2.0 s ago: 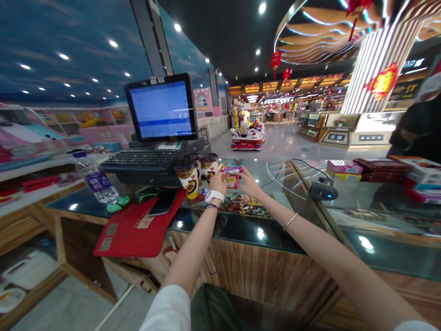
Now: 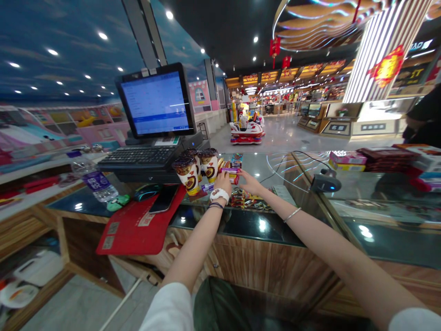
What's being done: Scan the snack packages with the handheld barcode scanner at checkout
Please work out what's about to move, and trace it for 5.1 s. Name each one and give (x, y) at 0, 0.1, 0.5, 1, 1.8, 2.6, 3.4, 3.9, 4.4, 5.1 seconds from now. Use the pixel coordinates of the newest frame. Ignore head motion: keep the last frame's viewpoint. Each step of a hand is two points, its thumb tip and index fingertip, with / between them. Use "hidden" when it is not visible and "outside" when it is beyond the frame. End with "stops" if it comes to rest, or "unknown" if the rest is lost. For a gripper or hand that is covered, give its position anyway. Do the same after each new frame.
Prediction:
purple and white candy stick: (440, 178) (440, 178) (440, 178) (440, 178) (440, 178) (431, 172) (421, 159) (346, 153) (296, 154) (299, 160)
left hand: (227, 182)/(229, 173) (228, 181)/(230, 173) (240, 180)/(240, 169) (296, 186)/(296, 172) (403, 193)/(405, 181) (414, 187)/(417, 175) (392, 175)/(399, 159) (326, 166)/(332, 153) (281, 158)/(285, 153) (288, 163)/(289, 158)

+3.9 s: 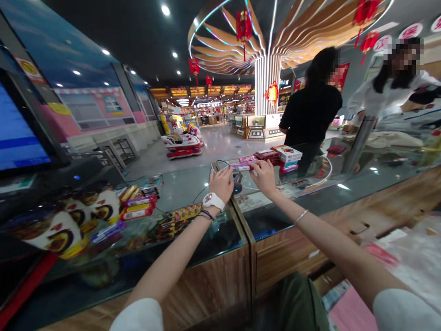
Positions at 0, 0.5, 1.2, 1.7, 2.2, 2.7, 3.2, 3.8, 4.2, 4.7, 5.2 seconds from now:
purple and white candy stick: (241, 166) (206, 174) (211, 178) (211, 179) (208, 177) (208, 178) (205, 178) (201, 180) stops
black handheld barcode scanner: (236, 185) (236, 185) (236, 185) (236, 185) (236, 185) (234, 189) (229, 179) (219, 180) (219, 182) (219, 183) (224, 185)
left hand: (231, 180)/(234, 168) (196, 181)/(199, 174) (203, 184)/(204, 178) (203, 185)/(204, 179) (200, 183)/(200, 178) (200, 184)/(200, 178) (197, 184)/(198, 179) (193, 186)/(195, 181) stops
right hand: (252, 171)/(247, 164) (219, 174)/(213, 171) (221, 179)/(215, 174) (221, 179)/(215, 176) (236, 173)/(227, 169) (240, 189)/(230, 186) (234, 184)/(227, 177) (227, 188)/(223, 180) (226, 189)/(225, 184) (228, 190)/(224, 182) (235, 188)/(224, 183)

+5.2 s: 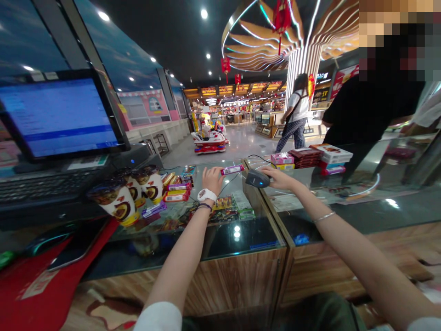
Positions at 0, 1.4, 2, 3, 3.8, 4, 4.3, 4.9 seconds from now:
purple and white candy stick: (232, 169) (239, 169) (204, 174) (179, 194) stops
left hand: (224, 176)/(224, 170) (228, 173)/(229, 167) (194, 181)/(193, 172) (164, 204)/(171, 197) (168, 207)/(174, 195) (171, 207)/(177, 201) (174, 207)/(181, 201) (174, 206)/(181, 197)
right hand: (267, 183)/(255, 176) (257, 179)/(245, 167) (220, 193)/(208, 178) (188, 212)/(183, 197) (191, 213)/(185, 197) stops

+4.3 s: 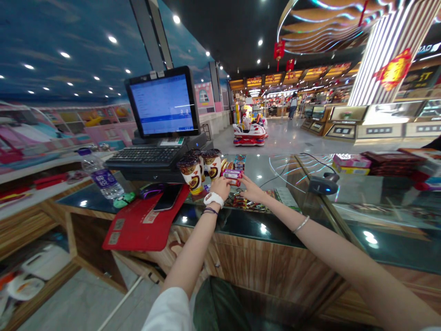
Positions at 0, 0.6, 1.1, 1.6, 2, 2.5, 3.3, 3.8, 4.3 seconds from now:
purple and white candy stick: outside outside outside outside outside outside (434, 174) (432, 175) (399, 158)
left hand: (227, 184)/(232, 181) (228, 183)/(232, 178) (263, 179)/(267, 167) (339, 187)/(349, 176) (389, 192)/(399, 182) (418, 187)/(421, 176) (418, 187)/(417, 177) (410, 188)/(414, 178) (369, 173)/(379, 161)
right hand: (240, 194)/(235, 179) (243, 193)/(237, 176) (286, 185)/(278, 165) (363, 191)/(357, 170) (423, 196)/(418, 176) (433, 192)/(432, 176) (432, 188)/(433, 172) (437, 189)/(430, 173) (412, 168)/(411, 154)

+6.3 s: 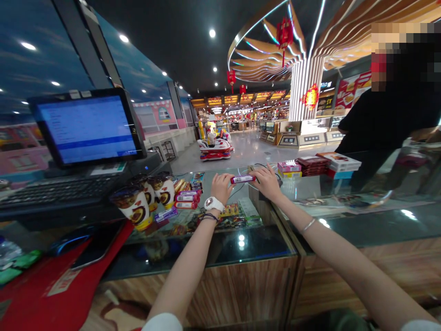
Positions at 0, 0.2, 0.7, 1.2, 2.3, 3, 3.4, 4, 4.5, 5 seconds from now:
purple and white candy stick: (243, 179) (241, 179) (240, 180) (240, 180) (238, 182) (238, 182) (238, 181) (239, 181) (239, 180) (232, 182)
black handheld barcode scanner: (265, 194) (265, 194) (269, 191) (269, 191) (259, 184) (259, 184) (265, 186) (268, 189) (269, 193) (269, 193)
left hand: (234, 184)/(235, 178) (233, 184)/(234, 178) (232, 185)/(233, 179) (231, 185)/(232, 180) (231, 188)/(232, 183) (231, 187)/(232, 183) (229, 186)/(230, 181) (230, 186)/(231, 181) (230, 186)/(231, 180) (222, 187)/(222, 180)
right hand: (252, 179)/(247, 176) (253, 179)/(248, 171) (283, 188)/(266, 183) (278, 191)/(265, 188) (266, 192)/(264, 187) (267, 193)/(263, 184) (274, 190)/(263, 184) (278, 192)/(266, 187) (271, 184)/(258, 174) (249, 188)/(238, 179)

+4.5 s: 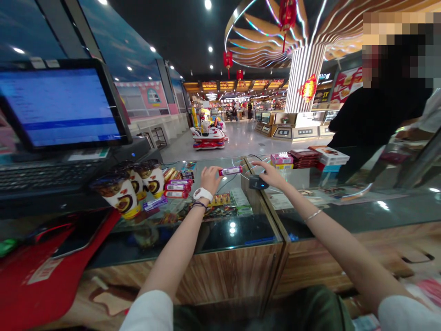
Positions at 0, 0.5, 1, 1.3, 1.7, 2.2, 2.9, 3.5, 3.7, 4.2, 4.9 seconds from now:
purple and white candy stick: (231, 171) (224, 172) (182, 185) (174, 189) (178, 202) (177, 204) (178, 202) (178, 194) stops
left hand: (222, 176)/(223, 171) (213, 178)/(214, 170) (172, 191)/(173, 180) (165, 195)/(165, 188) (167, 209)/(172, 206) (165, 212)/(171, 207) (174, 212)/(183, 205) (174, 213)/(183, 199) (182, 210)/(189, 195) (243, 189)/(247, 178) (280, 167)/(280, 156)
right hand: (262, 176)/(250, 165) (240, 180)/(230, 170) (199, 201)/(188, 189) (190, 204)/(180, 193) (192, 214)/(184, 203) (191, 220)/(184, 207) (193, 218)/(186, 203) (194, 218)/(185, 201) (201, 212)/(192, 195) (262, 183)/(256, 173) (288, 166)/(284, 153)

